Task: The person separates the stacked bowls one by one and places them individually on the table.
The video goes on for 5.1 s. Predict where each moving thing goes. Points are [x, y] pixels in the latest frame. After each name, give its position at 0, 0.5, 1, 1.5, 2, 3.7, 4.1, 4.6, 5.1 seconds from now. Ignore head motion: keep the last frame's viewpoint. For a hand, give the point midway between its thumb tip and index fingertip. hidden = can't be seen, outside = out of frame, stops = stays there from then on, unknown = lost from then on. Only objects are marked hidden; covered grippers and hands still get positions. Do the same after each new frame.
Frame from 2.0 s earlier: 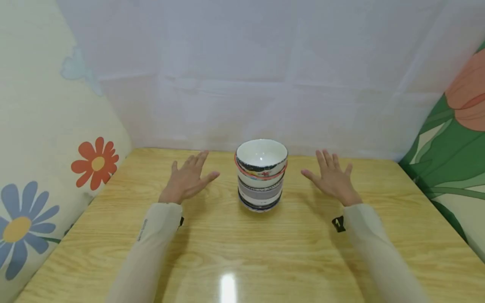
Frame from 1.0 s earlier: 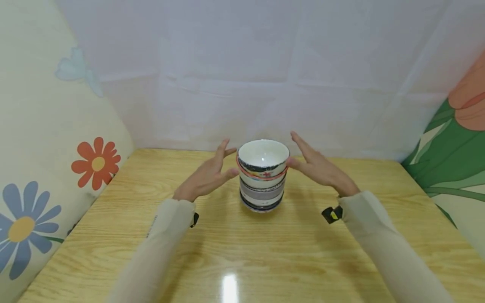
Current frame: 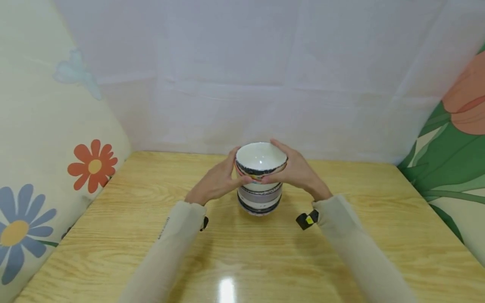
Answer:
white bowl with dark rim: [261, 160] [261, 159] [264, 155] [284, 144] [305, 146] [313, 187] [310, 193] [308, 197] [309, 198]
right hand: [258, 159] [259, 158] [263, 153] [279, 145] [299, 146] [309, 187] [305, 191] [303, 193] [304, 198]

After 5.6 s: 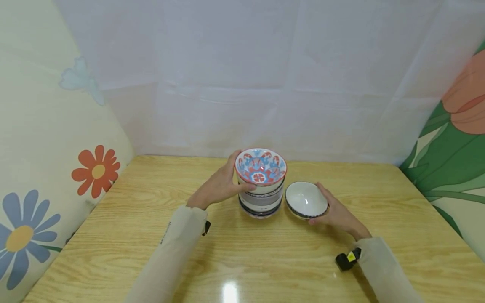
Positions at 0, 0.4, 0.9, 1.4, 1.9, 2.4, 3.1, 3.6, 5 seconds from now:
red and blue floral bowl: [261, 167] [261, 167] [261, 167] [261, 167] [261, 167] [261, 167] [261, 167] [261, 167] [274, 155]
right hand: [305, 201] [305, 201] [306, 193] [299, 181] [285, 172] [272, 169] [259, 167] [260, 167] [275, 155]

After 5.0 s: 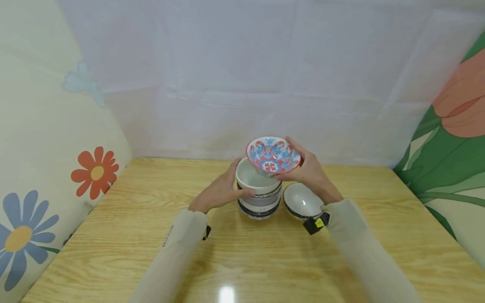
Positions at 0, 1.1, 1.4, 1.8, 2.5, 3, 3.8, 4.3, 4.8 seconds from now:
red and blue floral bowl: [273, 157] [308, 158] [320, 164] [332, 172] [350, 187] [352, 197] [349, 203] stops
right hand: [274, 156] [308, 159] [318, 164] [332, 172] [349, 186] [352, 196] [348, 202] [349, 204] [349, 207]

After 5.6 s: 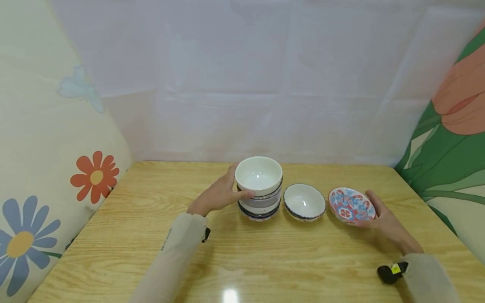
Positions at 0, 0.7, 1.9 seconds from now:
right hand: [353, 204] [352, 189] [296, 162]

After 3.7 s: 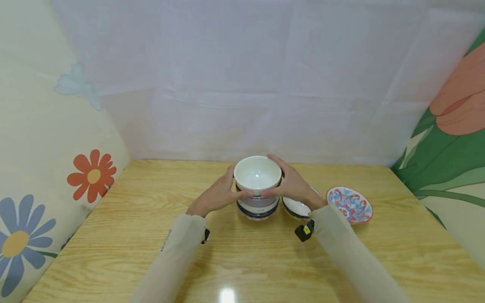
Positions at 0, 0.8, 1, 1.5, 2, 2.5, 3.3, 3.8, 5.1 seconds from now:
plain white bowl: [258, 175] [258, 175] [259, 172] [266, 166] [285, 158] [318, 163] [360, 181] [384, 194] [394, 209]
right hand: [255, 173] [254, 173] [257, 171] [264, 165] [285, 159] [318, 164] [362, 182] [387, 197] [396, 210]

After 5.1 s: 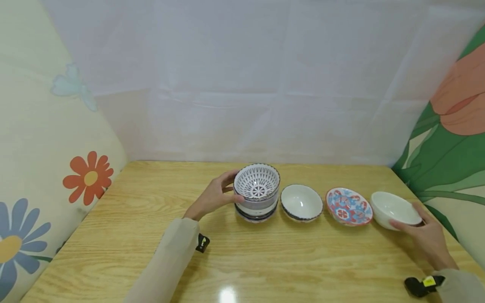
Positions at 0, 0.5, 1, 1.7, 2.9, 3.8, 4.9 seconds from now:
right hand: [397, 211] [392, 212] [398, 206] [384, 196] [255, 180] [254, 181] [258, 176]

